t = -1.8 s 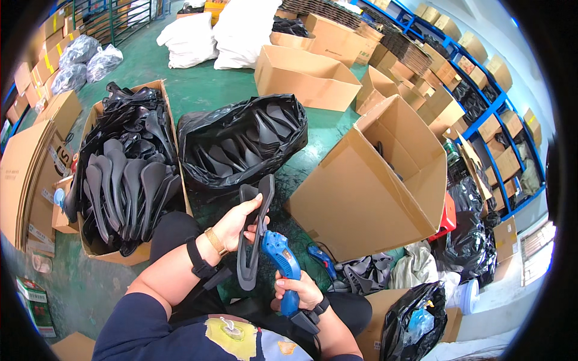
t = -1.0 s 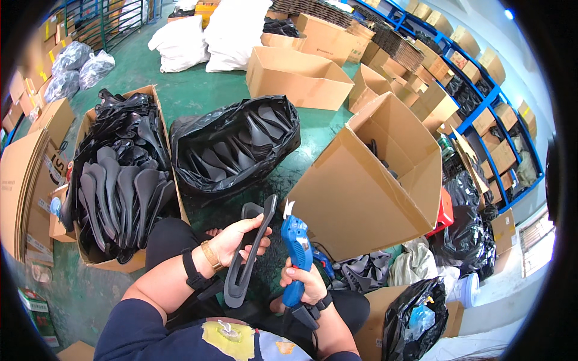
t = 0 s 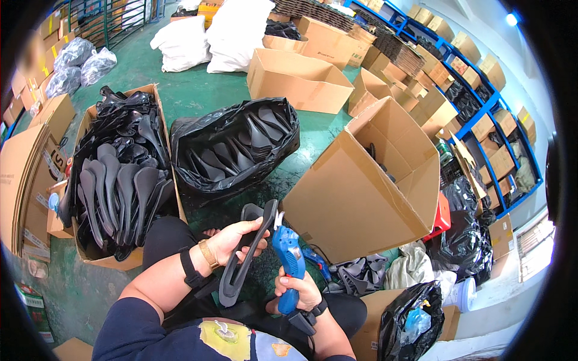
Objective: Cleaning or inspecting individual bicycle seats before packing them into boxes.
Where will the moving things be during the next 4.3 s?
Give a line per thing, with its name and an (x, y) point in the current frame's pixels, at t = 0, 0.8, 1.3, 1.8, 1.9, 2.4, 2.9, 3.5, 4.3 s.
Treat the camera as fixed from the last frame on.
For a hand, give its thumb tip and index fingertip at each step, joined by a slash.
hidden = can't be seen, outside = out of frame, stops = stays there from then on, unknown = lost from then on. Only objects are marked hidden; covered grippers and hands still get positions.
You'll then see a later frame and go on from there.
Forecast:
blue electric scissors: (292, 259) (313, 252) (321, 234) (314, 239) (313, 250) (288, 259) (297, 255) (296, 253) (292, 260)
black bicycle seat: (248, 250) (251, 250) (271, 236) (249, 219) (245, 213) (247, 207) (244, 189) (249, 187) (258, 191)
left hand: (259, 218)/(266, 235) (265, 232)/(264, 247) (265, 265)/(289, 248) (269, 223)/(274, 227) (261, 208)/(267, 216) (257, 205)/(266, 212) (262, 212)/(272, 200) (260, 224)/(272, 206) (254, 198)/(264, 192)
right hand: (283, 279)/(281, 273) (304, 270)/(300, 264) (304, 250)/(310, 244) (301, 256)/(300, 250) (302, 265)/(299, 263) (278, 279)/(278, 275) (288, 275)/(286, 269) (286, 271)/(283, 267) (284, 280)/(281, 275)

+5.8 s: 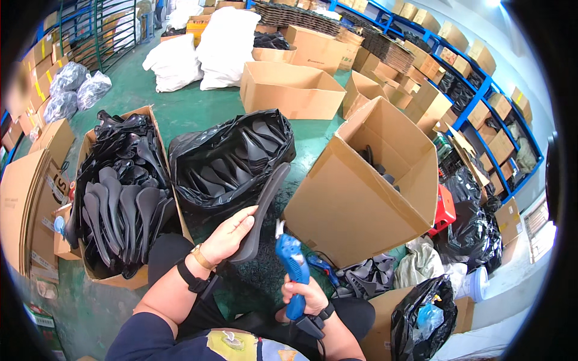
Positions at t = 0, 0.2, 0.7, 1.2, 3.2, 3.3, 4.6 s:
blue electric scissors: (295, 265) (285, 274) (288, 262) (302, 252) (290, 256) (290, 256) (284, 271)
black bicycle seat: (260, 213) (263, 218) (265, 231) (269, 244) (239, 208) (238, 206) (248, 184)
left hand: (253, 220)/(261, 209) (255, 224)/(264, 211) (260, 236)/(268, 222) (265, 249)/(272, 235) (255, 207)/(267, 213) (255, 208)/(268, 213) (254, 212)/(264, 197)
right hand: (288, 285)/(286, 280) (279, 293)/(277, 289) (280, 280)/(278, 277) (290, 270)/(290, 268) (280, 277)/(279, 274) (280, 278)/(279, 274) (278, 295)/(275, 290)

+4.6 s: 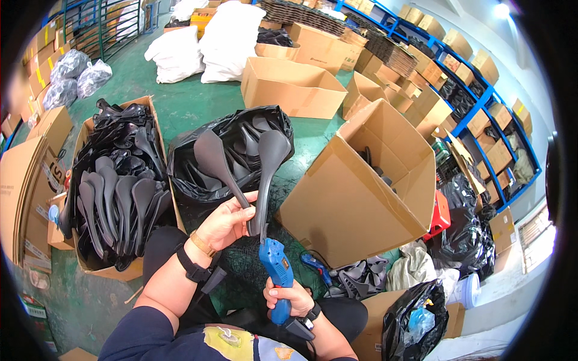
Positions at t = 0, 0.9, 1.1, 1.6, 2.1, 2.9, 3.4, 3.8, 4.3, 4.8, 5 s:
blue electric scissors: (279, 269) (295, 251) (310, 243) (345, 233) (315, 244) (299, 255) (290, 262) (287, 265) (297, 242) (304, 239) (313, 240)
black bicycle seat: (247, 179) (264, 202) (266, 206) (296, 251) (263, 245) (257, 232) (262, 209) (255, 209) (260, 225) (273, 223) (270, 214)
left hand: (252, 208)/(262, 193) (261, 242)/(275, 226) (261, 245)/(275, 231) (266, 257)/(265, 234) (272, 214)/(278, 216) (265, 202)/(276, 195) (261, 198)/(268, 205) (271, 212)/(273, 217) (283, 252)/(283, 248) (269, 225)/(276, 226) (258, 215)/(261, 208)
right hand: (272, 292)/(270, 287) (284, 272)/(282, 267) (293, 262)/(292, 258) (324, 249)/(330, 242) (304, 260)/(303, 254) (289, 274)/(287, 269) (281, 282)/(278, 278) (278, 285)/(277, 281) (286, 258)/(289, 249) (291, 254)/(297, 247) (299, 255)/(303, 247)

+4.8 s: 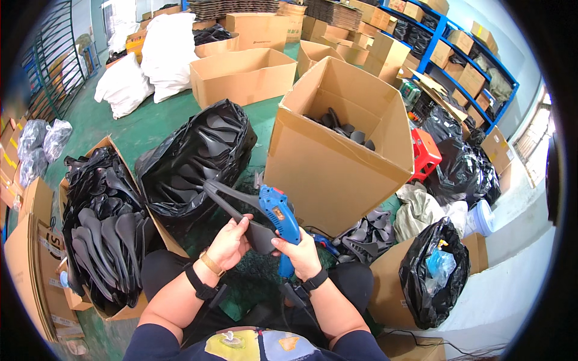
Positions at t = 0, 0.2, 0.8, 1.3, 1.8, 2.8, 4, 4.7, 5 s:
blue electric scissors: (284, 221) (292, 219) (266, 257) (259, 263) (267, 251) (267, 251) (288, 227) (300, 210) (300, 208)
black bicycle seat: (248, 215) (244, 207) (198, 192) (196, 189) (206, 198) (222, 208) (250, 210) (239, 218) (264, 253)
left hand: (245, 218)/(253, 217) (232, 211)/(235, 203) (193, 188)/(213, 187) (192, 186)/(215, 184) (203, 193)/(223, 177) (227, 218)/(237, 211) (245, 230)/(219, 189) (232, 228)/(257, 213) (269, 264)/(270, 224)
right hand: (274, 240)/(279, 230) (282, 239)/(285, 229) (267, 277)/(263, 273) (260, 285)/(256, 281) (265, 273)/(262, 268) (264, 273)/(262, 267) (279, 248)/(281, 241) (290, 232)/(289, 222) (286, 228)/(286, 220)

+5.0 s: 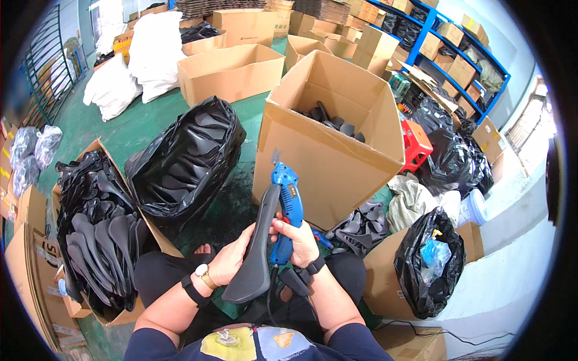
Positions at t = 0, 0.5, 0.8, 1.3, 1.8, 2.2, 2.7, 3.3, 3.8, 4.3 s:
blue electric scissors: (291, 203) (295, 201) (297, 205) (313, 199) (252, 263) (250, 255) (248, 262) (270, 227) (283, 221) (330, 191)
black bicycle seat: (256, 250) (267, 257) (201, 203) (178, 198) (174, 195) (185, 198) (171, 192) (214, 202) (230, 196) hidden
left hand: (262, 261)/(261, 221) (267, 268)/(266, 229) (188, 209)/(223, 193) (177, 204)/(187, 175) (166, 204)/(199, 174) (180, 210)/(209, 180) (163, 191)/(197, 180) (201, 202)/(196, 181) (174, 235)/(170, 222) (97, 292)/(82, 287)
right hand: (277, 223)/(277, 215) (280, 220)/(281, 214) (285, 223)/(286, 217) (306, 217)/(301, 214) (257, 284)/(251, 280) (254, 278)/(249, 274) (252, 285)/(248, 280) (269, 254)/(263, 246) (281, 249)/(275, 229) (320, 211)/(312, 197)

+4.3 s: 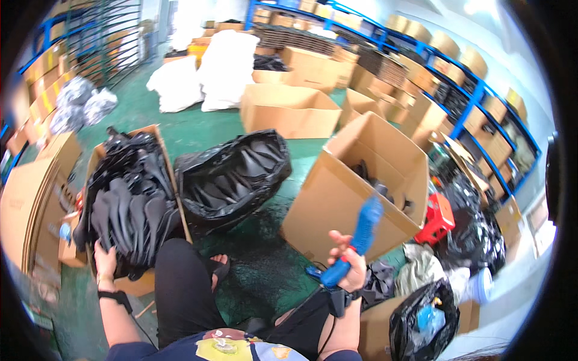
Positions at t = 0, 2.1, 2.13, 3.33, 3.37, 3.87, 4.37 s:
blue electric scissors: (361, 236) (309, 250) (309, 250) (314, 253) (313, 252) (303, 247) (293, 274)
black bicycle seat: (103, 222) (276, 215) (273, 215) (284, 217) (282, 216) (265, 224) (254, 202)
left hand: (110, 248)/(97, 236) (125, 335)/(121, 333) (122, 335)/(118, 333) (280, 273)/(278, 265) (290, 268)/(290, 260) (285, 244)/(294, 248) (257, 214)/(266, 223)
right hand: (349, 251)/(345, 238) (298, 268)/(299, 259) (298, 269)/(298, 259) (301, 267)/(304, 259) (301, 267)/(304, 259) (299, 267)/(291, 258) (289, 290)/(284, 286)

